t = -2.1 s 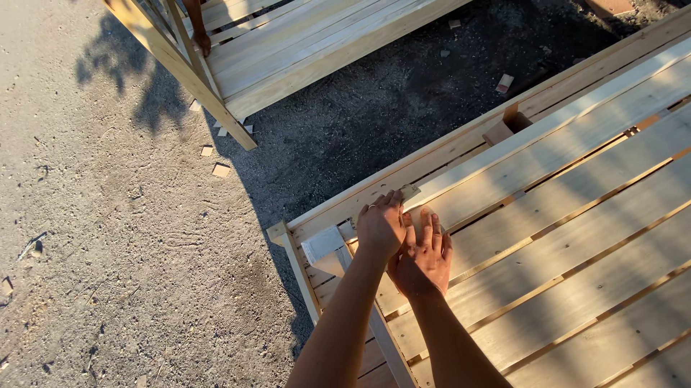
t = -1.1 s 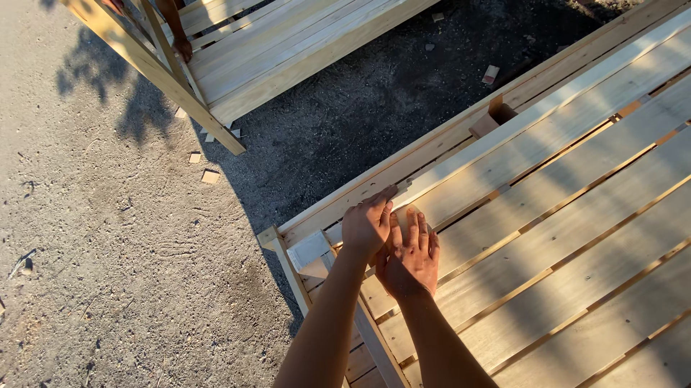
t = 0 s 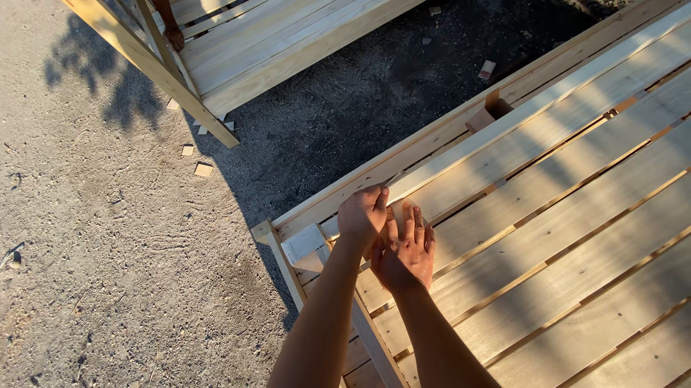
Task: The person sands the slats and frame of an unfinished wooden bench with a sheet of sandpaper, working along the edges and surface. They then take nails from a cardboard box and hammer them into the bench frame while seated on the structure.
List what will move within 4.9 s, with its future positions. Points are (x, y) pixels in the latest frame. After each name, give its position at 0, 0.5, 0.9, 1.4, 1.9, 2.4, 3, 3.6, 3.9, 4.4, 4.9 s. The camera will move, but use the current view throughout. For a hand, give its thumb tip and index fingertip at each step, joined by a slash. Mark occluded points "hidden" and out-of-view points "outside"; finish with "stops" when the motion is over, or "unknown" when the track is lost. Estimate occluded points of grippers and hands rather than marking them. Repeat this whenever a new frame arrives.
sheet of sandpaper, black with tan back: hidden (400, 182) (364, 181) (371, 176) (411, 212) (410, 222) (410, 220) (409, 208) (495, 177) (447, 195) (409, 221)
left hand: (386, 191)/(384, 193) (392, 201)/(400, 182) (364, 184)/(359, 194) (349, 182)/(355, 183) (370, 185)/(370, 176) (387, 177)/(384, 185) (386, 175)/(382, 183) (337, 210)/(321, 197) (342, 219)/(310, 210) (338, 223)/(313, 209) (340, 226)/(318, 208)
right hand: (380, 237)/(391, 204) (374, 239)/(391, 203) (377, 234)/(388, 203) (430, 184)/(421, 171) (428, 224)/(437, 216) (426, 225)/(439, 219) (427, 225)/(440, 220) (432, 208)/(440, 210) (471, 203)/(485, 203) (420, 214)/(414, 190) (396, 255)/(383, 228)

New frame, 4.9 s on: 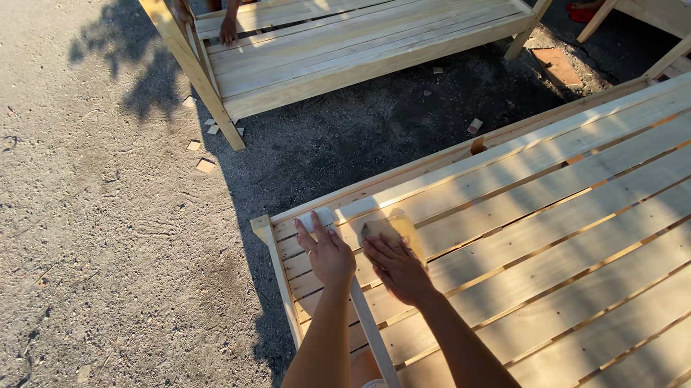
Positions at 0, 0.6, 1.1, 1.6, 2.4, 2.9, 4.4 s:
sheet of sandpaper, black with tan back: (393, 239) (424, 268) (383, 245) (387, 237) (447, 231) (420, 230) (379, 238)
right hand: (377, 269)/(369, 242) (404, 301)/(400, 270) (365, 267)/(358, 247) (367, 254)/(361, 232) (422, 245)/(418, 220) (402, 248)/(395, 226) (366, 262)/(357, 244)

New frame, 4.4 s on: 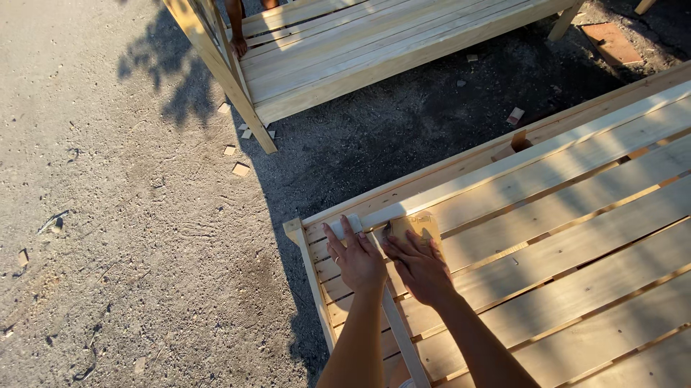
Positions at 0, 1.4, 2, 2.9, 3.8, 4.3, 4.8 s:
sheet of sandpaper, black with tan back: (412, 239) (417, 241) (442, 231) (455, 234) (448, 233) (451, 235) (464, 235)
left hand: (361, 234)/(344, 216) (363, 234)/(347, 215) (366, 234)/(351, 215) (371, 235)/(355, 216) (374, 232)/(357, 213) (376, 231)/(359, 213) (380, 230)/(361, 212)
right hand: (399, 264)/(390, 246) (393, 265)/(387, 242) (424, 251)/(417, 232) (423, 248)/(421, 225) (419, 243)/(416, 225) (423, 249)/(421, 231) (436, 253)/(432, 233)

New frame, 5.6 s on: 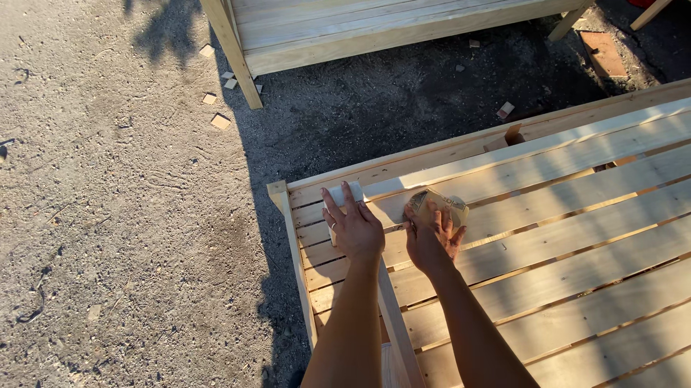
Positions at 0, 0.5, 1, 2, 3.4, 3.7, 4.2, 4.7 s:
sheet of sandpaper, black with tan back: (436, 214) (440, 220) (440, 213) (447, 216) (429, 220) (462, 212) (461, 212) (431, 221)
right hand: (408, 226)/(406, 207) (415, 233)/(412, 214) (416, 230)/(412, 215) (425, 236)/(418, 219) (403, 231)/(402, 228) (426, 218)/(426, 216) (427, 222)/(426, 221) (402, 232)/(400, 227)

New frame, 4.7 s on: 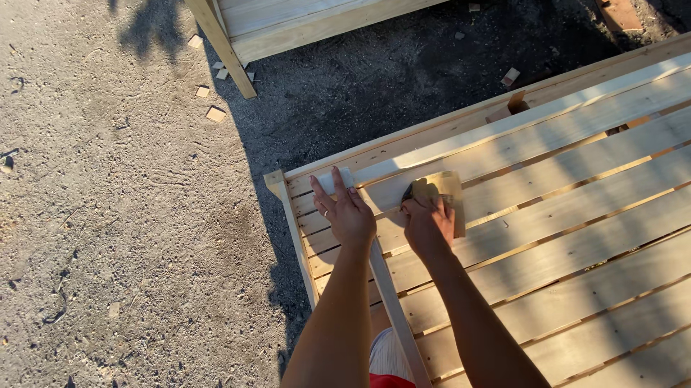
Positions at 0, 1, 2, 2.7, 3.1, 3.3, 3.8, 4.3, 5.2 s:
sheet of sandpaper, black with tan back: (435, 199) (411, 206) (450, 206) (411, 230) (434, 249) (455, 241) (436, 287) (423, 259) (403, 190)
left hand: (350, 190)/(336, 169) (348, 189)/(334, 168) (350, 187)/(336, 166) (347, 180)/(329, 160) (378, 214)/(345, 203) stops
right hand: (406, 213)/(404, 208) (389, 223)/(385, 216) (404, 223)/(411, 193) (395, 266)/(388, 238) (412, 279)/(406, 250) (427, 262)/(422, 234) (420, 323)/(401, 288) (410, 308)/(402, 272) (385, 226)/(380, 200)

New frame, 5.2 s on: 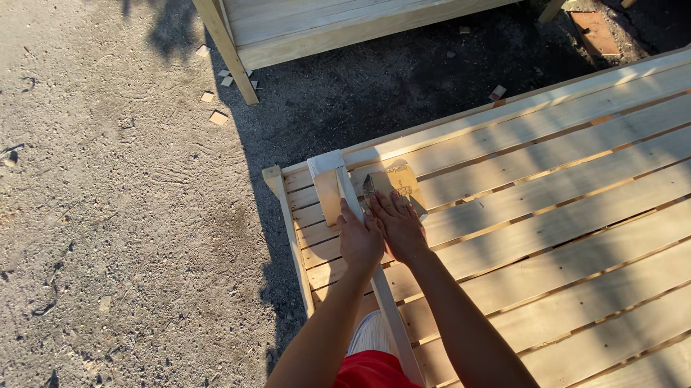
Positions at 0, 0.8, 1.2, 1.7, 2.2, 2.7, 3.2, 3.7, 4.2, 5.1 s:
sheet of sandpaper, black with tan back: (394, 191) (465, 192) (386, 196) (373, 181) (299, 162) (324, 165) (332, 165) (323, 166) (319, 167) (322, 162)
left hand: (367, 212)/(339, 200) (354, 193)/(334, 190) (357, 192)/(341, 191) (342, 180)/(332, 174) (307, 176)/(301, 154) (340, 169)/(331, 156) (348, 174)/(341, 159) (344, 171)/(339, 155) (325, 167)/(324, 159) (336, 167)/(333, 155)
right hand: (376, 225)/(372, 200) (435, 216)/(442, 188) (375, 224)/(368, 203) (416, 175)/(397, 173) (383, 184)/(400, 167) (378, 192)/(409, 171) (381, 194)/(411, 172) (377, 197)/(407, 175) stops

